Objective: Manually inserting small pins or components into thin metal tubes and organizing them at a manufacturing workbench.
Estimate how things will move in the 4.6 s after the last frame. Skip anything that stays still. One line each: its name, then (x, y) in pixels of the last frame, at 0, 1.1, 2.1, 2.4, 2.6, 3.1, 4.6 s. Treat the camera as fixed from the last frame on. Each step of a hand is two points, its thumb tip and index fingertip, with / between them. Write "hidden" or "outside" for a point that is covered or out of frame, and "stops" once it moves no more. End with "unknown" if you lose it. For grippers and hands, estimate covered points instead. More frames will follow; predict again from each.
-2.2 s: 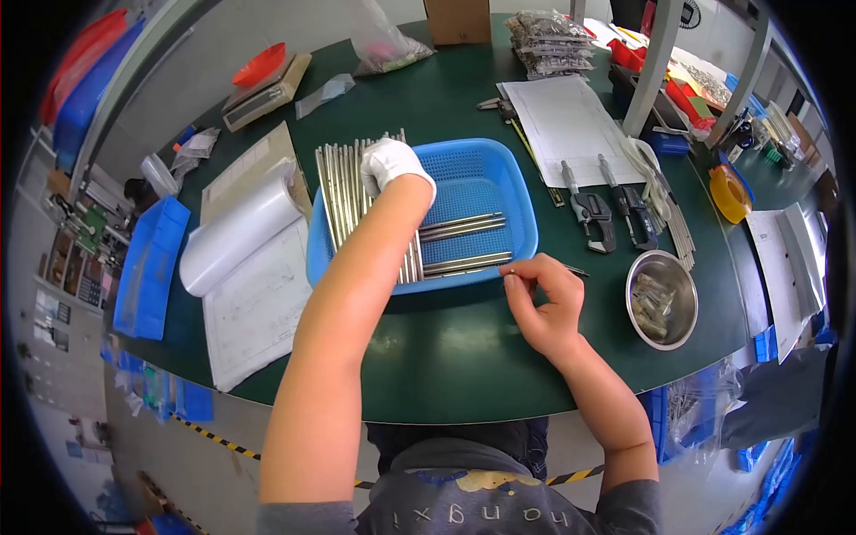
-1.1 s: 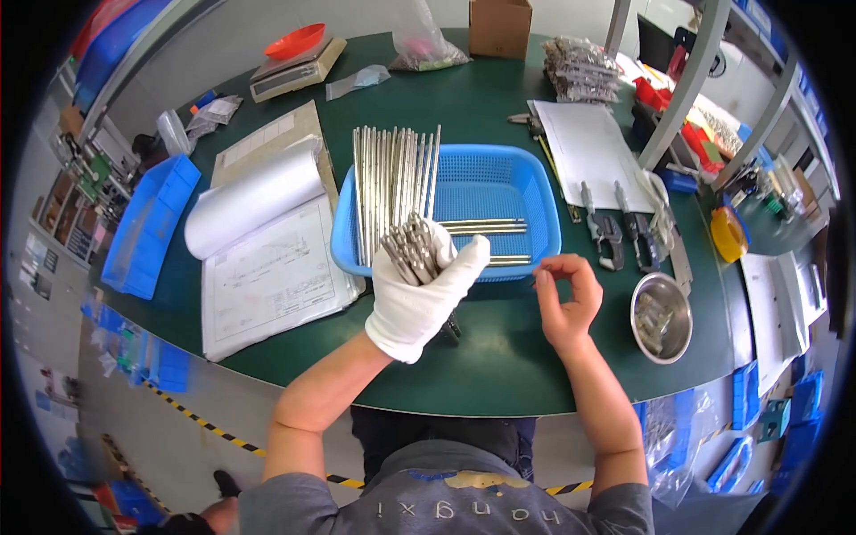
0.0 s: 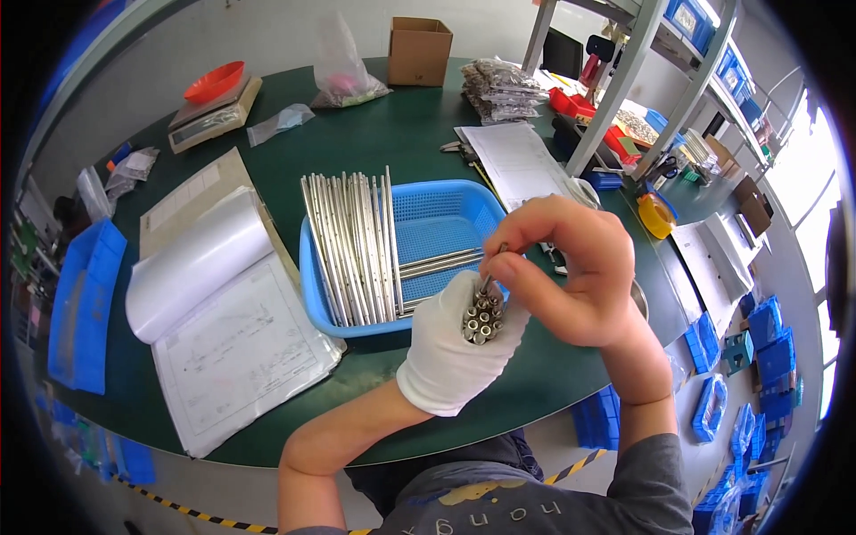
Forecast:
bundle of thin metal tubes: (481, 317) (479, 312) (481, 306) (473, 305) (472, 292) (468, 298) (519, 291)
small metal pin: (492, 272) (515, 287) (517, 295) (505, 282) (502, 265) (492, 272) (530, 285)
left hand: (523, 302)/(496, 302) (523, 295)/(499, 297) (519, 299)/(498, 296) (514, 300)/(493, 295) (516, 287)/(494, 283) (521, 278)/(503, 262) (545, 287)/(517, 283)
right hand: (500, 264)/(503, 251) (532, 277)/(528, 269) (531, 286)/(528, 279) (516, 286)/(526, 286) (515, 272)/(530, 276) (509, 259)/(521, 251) (562, 259)/(564, 257)

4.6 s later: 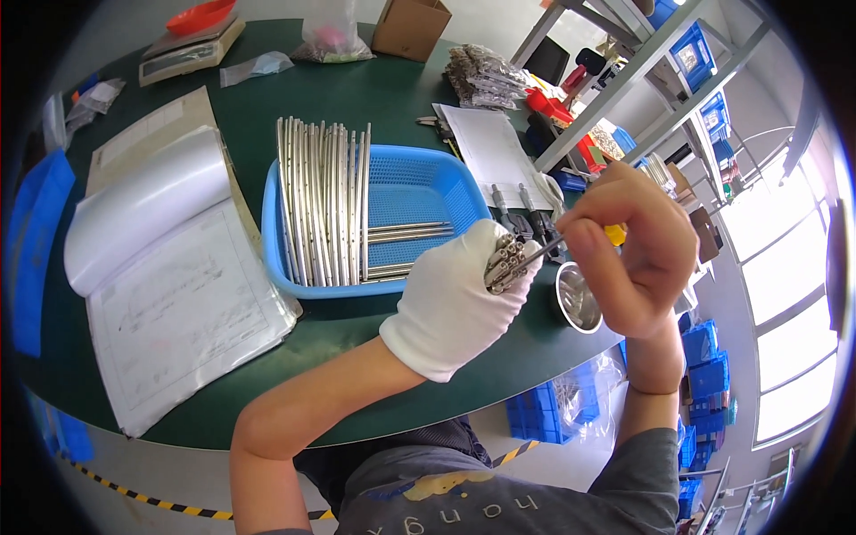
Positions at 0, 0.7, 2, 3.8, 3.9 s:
small metal pin: (539, 253) (527, 244) (526, 231) (527, 255) (526, 254)
right hand: (574, 232)/(577, 230) (559, 219)/(564, 218) (554, 208)/(559, 208) (541, 250)/(539, 244) (538, 250)/(538, 244)

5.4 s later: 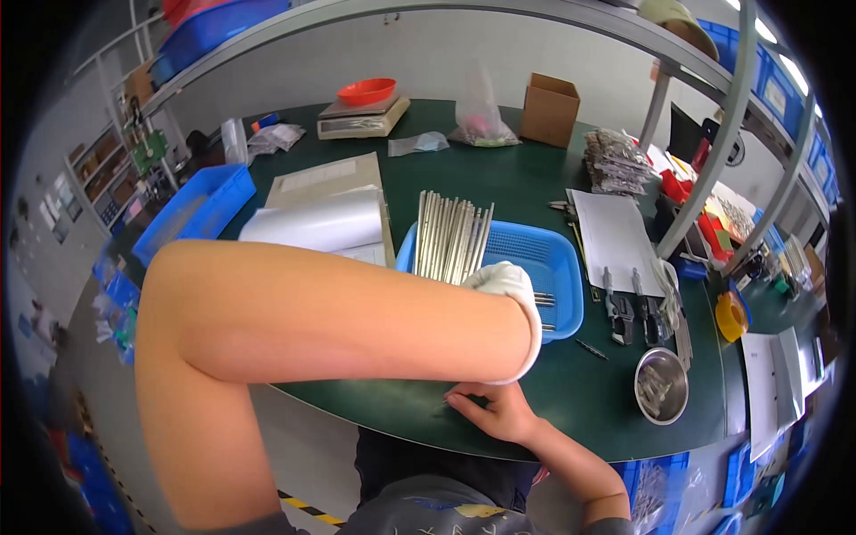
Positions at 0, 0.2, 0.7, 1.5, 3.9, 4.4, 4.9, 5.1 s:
bundle of thin metal tubes: hidden (506, 359) (519, 324) (522, 323) hidden hidden (587, 369) (543, 306)
small metal pin: hidden (446, 397) (493, 412) (557, 302) hidden hidden hidden hidden
left hand: (470, 352)/(465, 339) (548, 338)/(518, 316) (568, 336)/(544, 351) (566, 333)/(536, 342) unknown
right hand: (456, 408)/(454, 395) (457, 395)/(459, 387) (504, 412)/(509, 403) (584, 298)/(583, 291) unknown

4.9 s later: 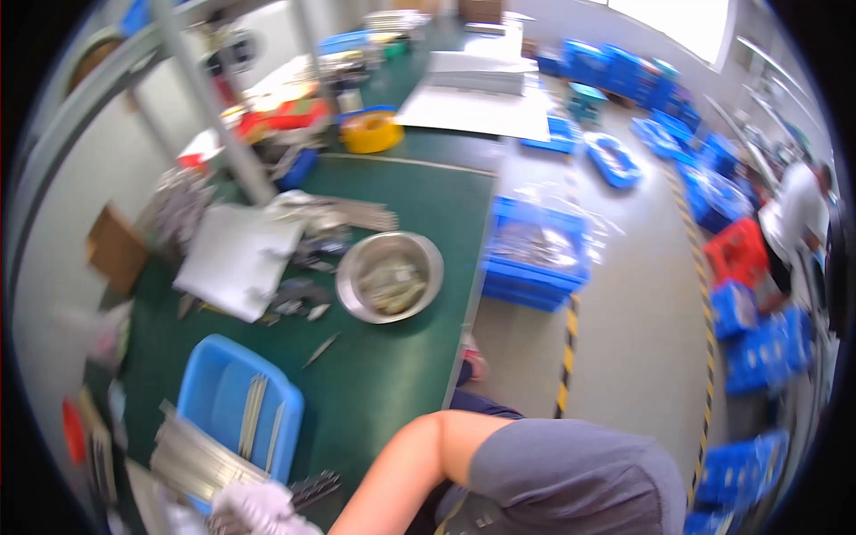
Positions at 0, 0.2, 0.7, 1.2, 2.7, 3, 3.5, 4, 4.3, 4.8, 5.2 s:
bundle of thin metal tubes: (301, 492) (230, 511) (266, 456) (269, 459) (275, 451) (277, 452) (275, 454) (278, 455) (277, 456) (274, 458) (279, 453)
small metal pin: hidden hidden (214, 490) (205, 477) (223, 508) (230, 505) (212, 489) (217, 491) (203, 474) (212, 481) (207, 481)
left hand: outside (243, 482)/(248, 485) (277, 431)/(283, 447) (277, 438)/(287, 449) (292, 435)/(286, 447) (291, 437)/(286, 449) (286, 435)/(289, 451) (290, 435)/(285, 447) (288, 436)/(293, 457) (283, 438)/(286, 453) (291, 438)/(290, 449)

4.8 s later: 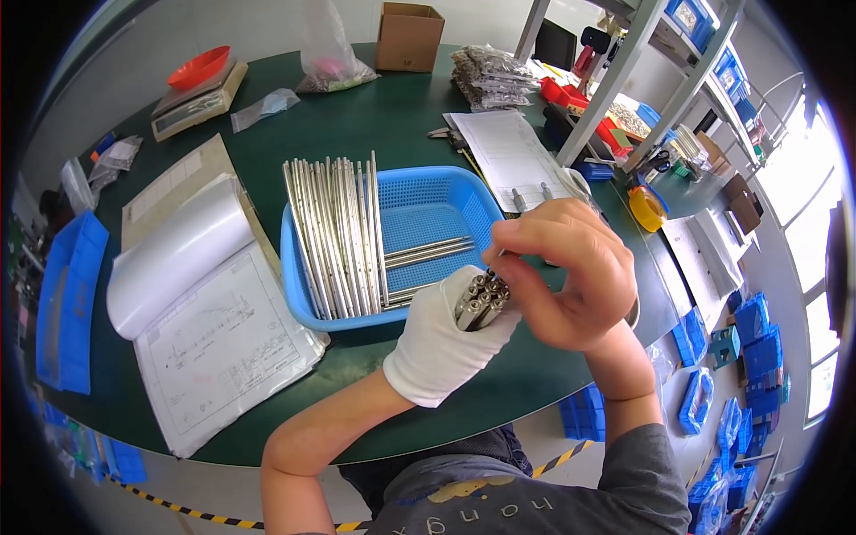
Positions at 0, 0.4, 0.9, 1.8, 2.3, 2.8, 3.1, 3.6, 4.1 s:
bundle of thin metal tubes: (481, 301) (484, 302) (480, 301) (483, 304) (485, 299) (482, 299) (488, 300) (495, 299) (529, 290)
small metal pin: (496, 261) (502, 257) (492, 257) (505, 284) (512, 274) (488, 284) (488, 280) (508, 265) (514, 265)
left hand: (529, 299)/(495, 308) (524, 305)/(496, 309) (518, 307)/(499, 294) (520, 309)/(497, 302) (518, 303)/(497, 300) (516, 305)/(503, 291) (524, 309)/(517, 287) (534, 300)/(503, 303) (546, 300)/(514, 296)
right hand: (499, 254)/(503, 230) (515, 247)/(515, 214) (501, 252)/(500, 223) (503, 284)/(510, 248) (521, 269)/(522, 237) (518, 291)/(502, 253) (508, 307)/(496, 260) (516, 261)/(522, 234) (530, 260)/(525, 230)

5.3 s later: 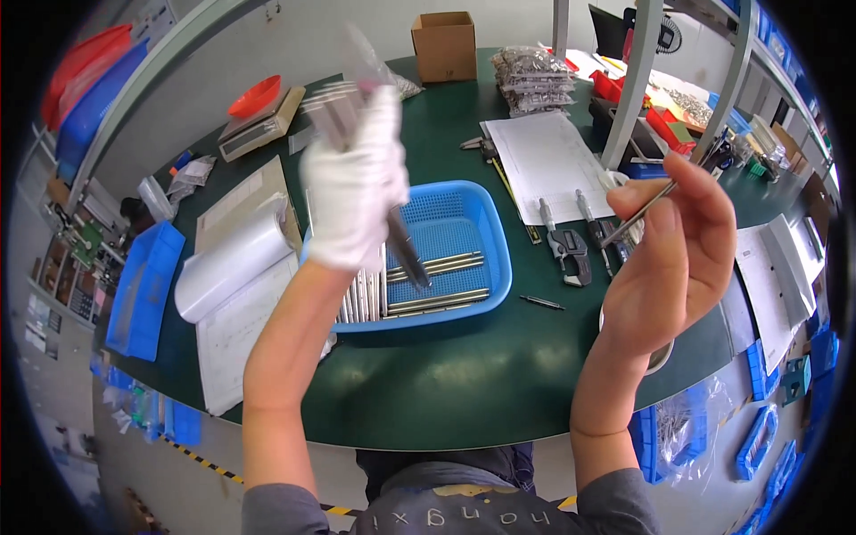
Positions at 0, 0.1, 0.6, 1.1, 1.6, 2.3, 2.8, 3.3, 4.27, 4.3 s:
bundle of thin metal tubes: (370, 187) (417, 201) (439, 237) (445, 240) (438, 234) stops
small metal pin: (638, 215) (639, 206) (631, 181) (608, 184) (615, 179) (607, 182) (463, 269) (397, 315) (384, 296) (384, 296)
bundle of thin metal tubes: hidden hidden hidden hidden (356, 247) (280, 247) (380, 320) (409, 335) (406, 326) (407, 326)
left hand: (380, 100)/(380, 149) (438, 120)/(425, 151) (460, 212)/(453, 216) (458, 238)/(441, 242) (367, 230)/(341, 201) (264, 165)/(265, 199) (427, 311)/(420, 320) (456, 332)/(433, 328) (443, 323)/(430, 318) (444, 323)/(431, 320)
right hand: (660, 211)/(668, 150) (666, 205)/(670, 139) (659, 172)/(656, 119) (626, 164)/(631, 124) (640, 169)/(634, 122) (630, 168)/(632, 120) (473, 258)/(472, 221) (415, 305)/(394, 273) (396, 295)/(370, 267) (396, 293)/(372, 262)

